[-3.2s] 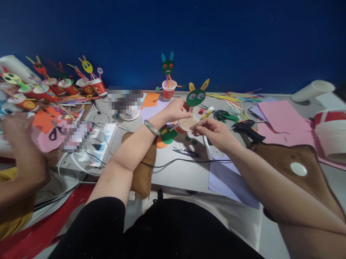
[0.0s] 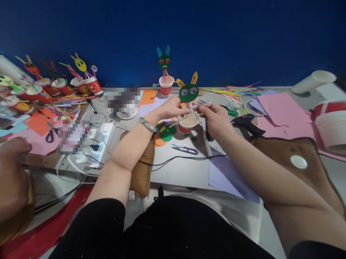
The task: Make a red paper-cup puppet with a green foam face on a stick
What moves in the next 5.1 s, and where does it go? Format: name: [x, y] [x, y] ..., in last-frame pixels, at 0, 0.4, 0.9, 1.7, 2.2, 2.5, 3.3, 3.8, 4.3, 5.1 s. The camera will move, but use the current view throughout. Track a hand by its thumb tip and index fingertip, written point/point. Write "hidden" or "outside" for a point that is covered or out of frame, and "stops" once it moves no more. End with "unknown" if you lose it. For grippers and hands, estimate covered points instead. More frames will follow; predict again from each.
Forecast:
right hand: [194, 105]/[199, 109] [192, 106]/[196, 109] [191, 111]/[196, 110] [192, 111]/[196, 111] [189, 111]/[195, 111] [189, 111]/[196, 111] [189, 109]/[196, 112] [189, 109]/[197, 112] [190, 109]/[197, 112] [186, 109]/[197, 112]

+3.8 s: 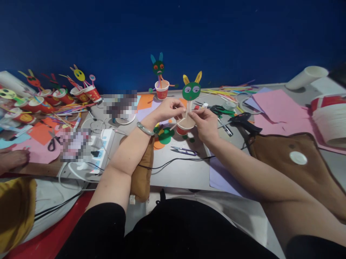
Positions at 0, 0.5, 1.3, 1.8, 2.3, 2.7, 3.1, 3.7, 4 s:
left hand: [186, 111]/[183, 111] [187, 114]/[183, 110] [185, 115]/[183, 112] [183, 115]/[182, 111] [186, 114]/[186, 115] [188, 115]/[188, 115] [191, 114]/[189, 108] [197, 113]/[188, 110] [196, 111]/[187, 110]

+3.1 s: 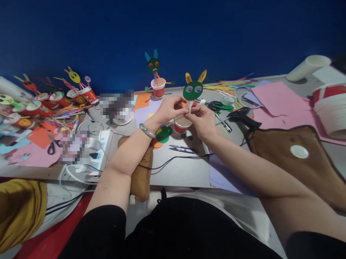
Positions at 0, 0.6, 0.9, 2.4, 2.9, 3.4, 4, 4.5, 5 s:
left hand: [188, 111]/[186, 105] [194, 111]/[185, 108] [193, 109]/[185, 108] [187, 112]/[182, 111] [187, 116]/[182, 114] [179, 118]/[180, 115] [181, 117]/[178, 114] [180, 118]/[177, 115] [185, 115]/[176, 112]
right hand: [178, 112]/[190, 112] [186, 108]/[189, 112] [184, 108]/[187, 112] [186, 120]/[186, 108] [177, 130]/[181, 104] [178, 127]/[191, 95] [181, 123]/[193, 100] [182, 123]/[192, 99] [180, 128]/[182, 118]

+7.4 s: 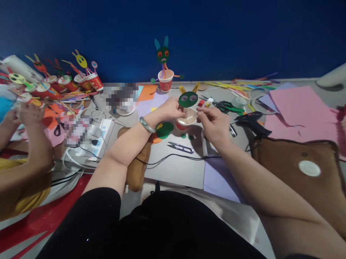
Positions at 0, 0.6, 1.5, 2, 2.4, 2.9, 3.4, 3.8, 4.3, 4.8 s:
left hand: [184, 117]/[181, 114] [183, 116]/[181, 115] [184, 117]/[181, 115] [184, 119]/[183, 115] [180, 118]/[180, 117] [180, 115]/[178, 117] [181, 114]/[183, 108] [178, 129]/[191, 110] unknown
right hand: [195, 111]/[193, 110] [197, 113]/[202, 106] [185, 115]/[187, 113] [185, 114]/[185, 114] [186, 113]/[186, 114] [186, 113]/[187, 114] [186, 113]/[188, 114] [187, 113]/[188, 113] [186, 115]/[187, 114] [196, 111]/[197, 112]

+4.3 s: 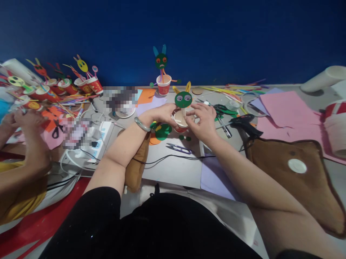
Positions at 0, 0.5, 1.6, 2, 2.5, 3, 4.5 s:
red paper-cup puppet with green yellow-eared face on a stick: [182, 119] [189, 115] [207, 107] [203, 110] [200, 110] [199, 111] [198, 112]
right hand: [184, 117]/[184, 116] [193, 114]/[194, 114] [221, 97]/[218, 101] [221, 108]/[217, 111] [208, 109]/[208, 112] [208, 111]/[209, 112] [203, 114]/[203, 116]

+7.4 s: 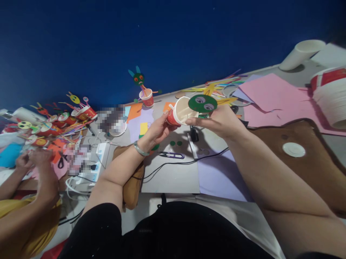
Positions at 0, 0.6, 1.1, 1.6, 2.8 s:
red paper-cup puppet with green yellow-eared face on a stick: [183, 112] [179, 105] [186, 104] [180, 109] [181, 111]
left hand: [168, 109]/[176, 109] [169, 108]/[179, 108] [179, 123]/[178, 115] [186, 128]/[178, 114] [182, 128]/[175, 111]
right hand: [179, 123]/[188, 115] [170, 125]/[177, 99] [178, 119]/[184, 107] [176, 126]/[181, 96] [176, 126]/[183, 114]

